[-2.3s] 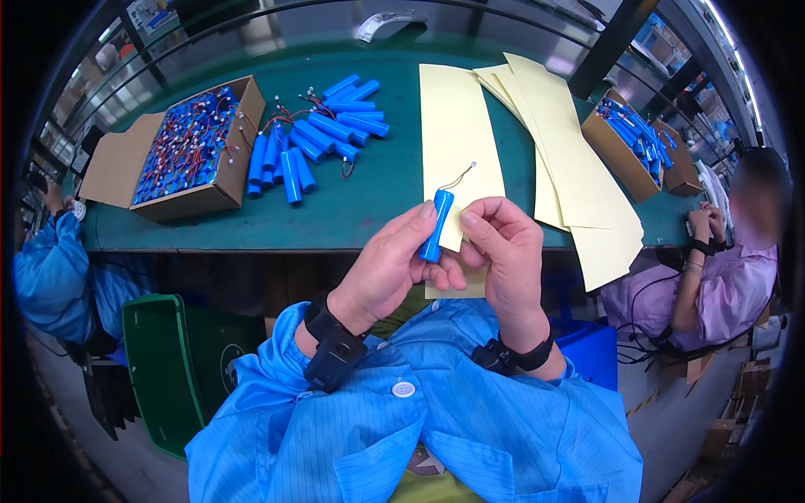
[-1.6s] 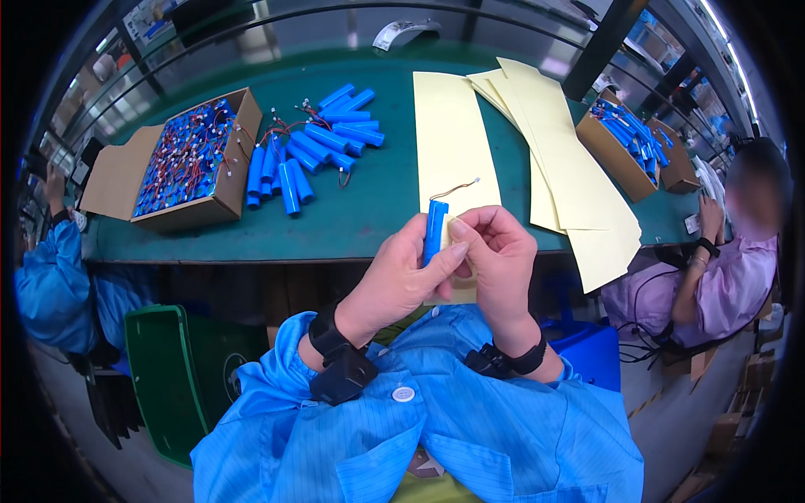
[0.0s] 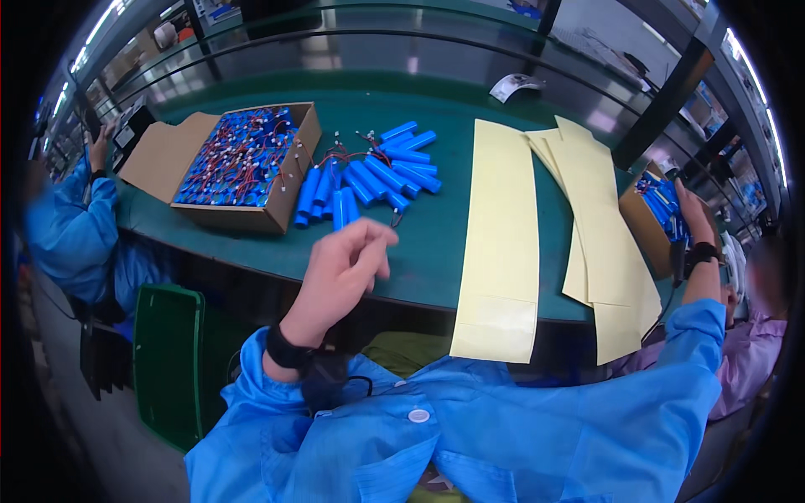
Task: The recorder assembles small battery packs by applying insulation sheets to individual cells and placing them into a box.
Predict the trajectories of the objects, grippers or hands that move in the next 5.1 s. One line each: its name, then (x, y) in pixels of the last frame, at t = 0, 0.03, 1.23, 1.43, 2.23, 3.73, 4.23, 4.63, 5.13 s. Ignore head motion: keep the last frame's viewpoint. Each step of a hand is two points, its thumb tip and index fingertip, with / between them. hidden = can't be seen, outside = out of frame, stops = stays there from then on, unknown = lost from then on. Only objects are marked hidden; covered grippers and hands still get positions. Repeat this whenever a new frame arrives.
blue battery cell with wire: hidden hidden (460, 264) (464, 268) (446, 267) (465, 282) (480, 304) (518, 319) hidden
small yellow insulation sticker: hidden hidden (472, 287) (538, 342) (547, 297) (477, 284) (484, 306) (512, 319) hidden
left hand: (388, 259)/(398, 262) (390, 242)/(398, 241) (464, 272)/(460, 252) (470, 275)/(457, 263) (442, 259)/(458, 248) (473, 287)/(488, 276) (487, 311)/(505, 312) (496, 321)/(523, 318) (430, 268)/(442, 270)
right hand: (677, 181)/(677, 186) (679, 182)/(681, 185) (479, 298)/(489, 300) (541, 331)/(550, 332) (554, 293)/(559, 285) (480, 278)/(490, 278) (497, 287)/(468, 276) (564, 298)/(527, 291) (672, 202)/(680, 189)

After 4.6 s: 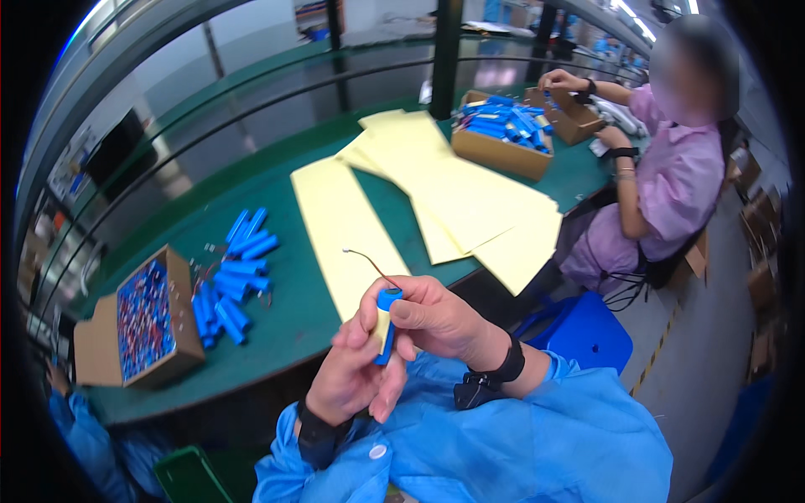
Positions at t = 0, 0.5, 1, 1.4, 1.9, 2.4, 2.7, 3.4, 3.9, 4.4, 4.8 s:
small yellow insulation sticker: hidden hidden hidden hidden hidden hidden hidden hidden hidden (416, 287) (488, 271)
long yellow sticker backing sheet: (352, 245) (352, 245) (352, 245) (370, 280) (382, 294) (386, 284) (383, 286) (373, 280) (380, 278) (368, 271) (365, 271)
left hand: (375, 338)/(403, 318) (310, 327)/(323, 322) (340, 321)/(343, 323) (325, 312)/(368, 321) (376, 324)/(385, 298) (374, 311)/(393, 295) (374, 312)/(395, 298) (375, 302)/(392, 285) (375, 297)/(396, 285) (405, 332)/(403, 298) (385, 327)/(382, 292)
right hand: (401, 289)/(370, 303) (514, 111)/(516, 95) (436, 322)/(449, 310) (441, 320)/(438, 309) (430, 316)/(426, 281) (430, 307)/(436, 286) (427, 310)/(431, 289) (424, 316)/(425, 285) (432, 308)/(431, 293) (427, 288)/(423, 282) (494, 265)/(487, 259)

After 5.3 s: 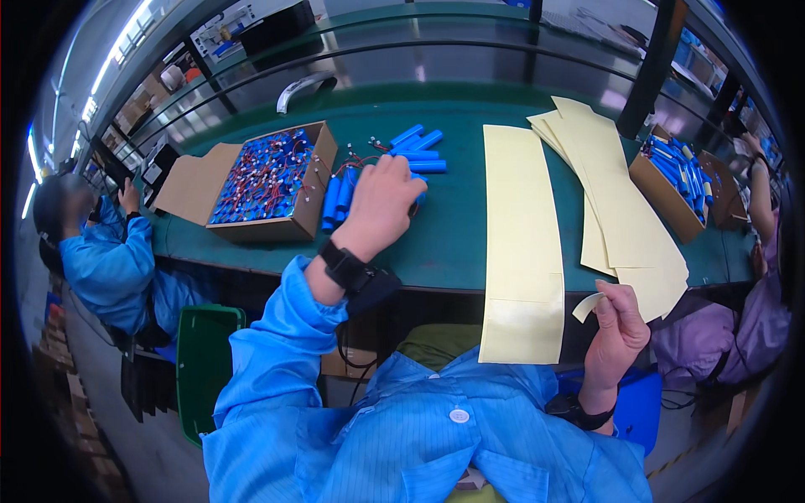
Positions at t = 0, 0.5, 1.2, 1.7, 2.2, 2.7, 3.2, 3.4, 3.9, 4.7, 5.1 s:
blue battery cell with wire: hidden (463, 242) (497, 277) (501, 275) (508, 273) (502, 278) stops
small yellow insulation sticker: (587, 306) (542, 289) (512, 282) (513, 280) (522, 278) (510, 287) (511, 288) (511, 290) (502, 302) (519, 285) (509, 282)
left hand: (404, 197)/(418, 190) (454, 234)/(470, 219) (488, 270)/(508, 261) (507, 286)/(514, 265) (512, 285)/(515, 266) (499, 268)/(514, 279) (500, 267)/(511, 277) (497, 266)/(509, 277) (487, 260)/(510, 272) (482, 256)/(508, 267) (491, 260)/(513, 270)
right hand: (598, 300)/(600, 285) (554, 283)/(551, 264) (524, 273)/(521, 255) (521, 272)/(528, 242) (528, 274)/(533, 260) (506, 290)/(520, 291) (510, 293)/(524, 298) (510, 294)/(523, 301) (501, 303)/(512, 308) (525, 281)/(527, 277) (517, 275)/(516, 279)

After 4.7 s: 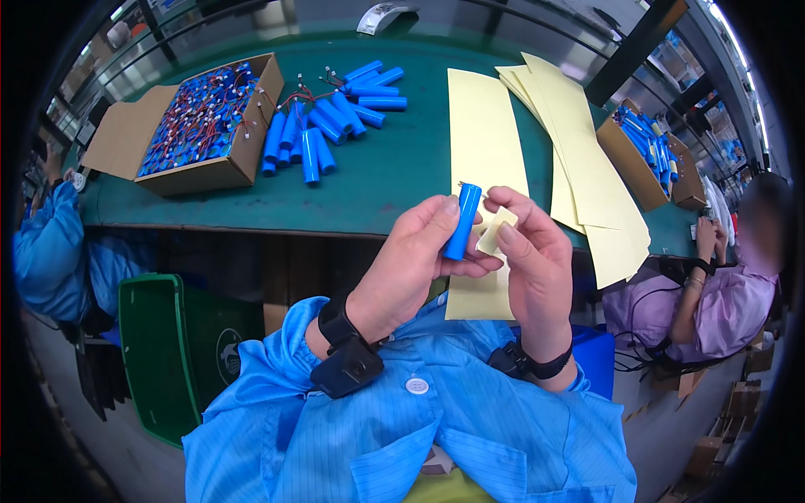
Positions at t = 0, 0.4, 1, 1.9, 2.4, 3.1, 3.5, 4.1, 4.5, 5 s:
blue battery cell with wire: (462, 223) (467, 225) (472, 246) hidden hidden hidden hidden hidden hidden hidden
blue battery cell with wire: (309, 156) (309, 156) (309, 156) (309, 156) (309, 156) (309, 156) (309, 156) (309, 156) (309, 156) (391, 178)
small yellow insulation sticker: (496, 233) (481, 230) (475, 253) hidden hidden hidden hidden hidden hidden hidden
small yellow insulation sticker: hidden hidden hidden hidden hidden hidden (530, 247) (571, 245) (522, 229) (541, 242)
long yellow sticker backing sheet: (488, 182) (488, 182) (488, 182) (488, 182) (488, 182) (496, 199) (493, 196) (495, 198) (483, 200) (483, 200)
left hand: (453, 199)/(479, 213) (463, 204)/(484, 217) (480, 248)/(491, 240) (471, 243)/(489, 251) (415, 203)/(423, 196) (501, 225)/(513, 217) (503, 228)/(512, 217) (511, 222)/(522, 224) (334, 147)/(302, 156) (388, 177)/(404, 170)
right hand: (502, 228)/(503, 225) (491, 222)/(488, 227) (488, 216)/(485, 223) (664, 129)/(664, 116) (652, 130)/(641, 130) (516, 291)/(511, 272) (520, 248)/(538, 244) (582, 240)/(586, 240) (530, 220)/(533, 221) (549, 233)/(551, 229)

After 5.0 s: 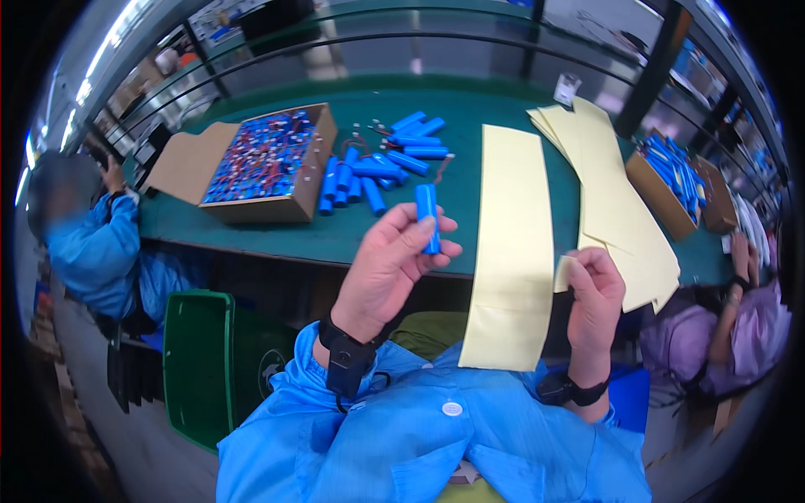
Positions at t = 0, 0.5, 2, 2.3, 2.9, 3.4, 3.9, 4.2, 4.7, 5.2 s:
blue battery cell with wire: (428, 219) (497, 262) (486, 255) (454, 254) (524, 292) (696, 152) hidden hidden hidden hidden
small yellow insulation sticker: (563, 273) (531, 267) (486, 257) (453, 251) (520, 290) hidden hidden hidden hidden hidden
long yellow spare sheet: (623, 199) (623, 199) (600, 179) (603, 179) (619, 206) stops
left hand: (424, 218)/(439, 212) (495, 260)/(514, 253) (499, 268)/(507, 292) (451, 226)/(485, 260) (525, 311)/(540, 321) (504, 277)/(524, 288) (446, 259)/(461, 265) (437, 252)/(451, 253) (421, 238)/(431, 237) (403, 238)/(412, 240)
right hand: (571, 265)/(573, 260) (542, 255)/(545, 252) (562, 195)/(583, 155) (597, 200)/(586, 175) (533, 300)/(510, 276) (696, 164)/(696, 147) (686, 157)/(687, 140) (718, 234)/(715, 222) (689, 225)/(699, 213) (708, 214)/(716, 212)

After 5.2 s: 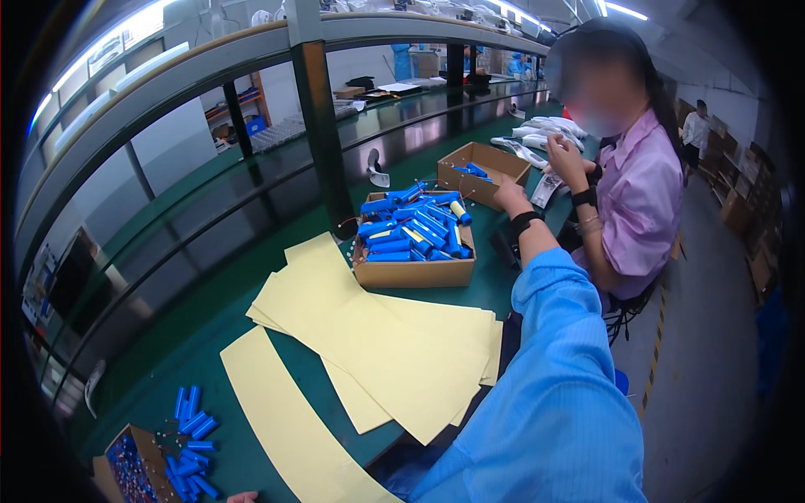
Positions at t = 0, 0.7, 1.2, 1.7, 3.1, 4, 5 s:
nearly empty cardboard box: (483, 175) (486, 141) (442, 146) (389, 205) (408, 240) (398, 253) (398, 253)
left hand: (249, 500)/(256, 495) (249, 494)/(255, 490) (253, 498)/(259, 492) (253, 495)/(261, 490) (262, 493)/(270, 492) (265, 498)/(277, 496) (331, 486)/(307, 459)
right hand: (496, 190)/(503, 178) (513, 164)/(522, 160) (506, 162)/(509, 151) (476, 204)/(473, 192) (471, 254)/(474, 251) (483, 235)/(474, 207) (334, 458)/(338, 454)

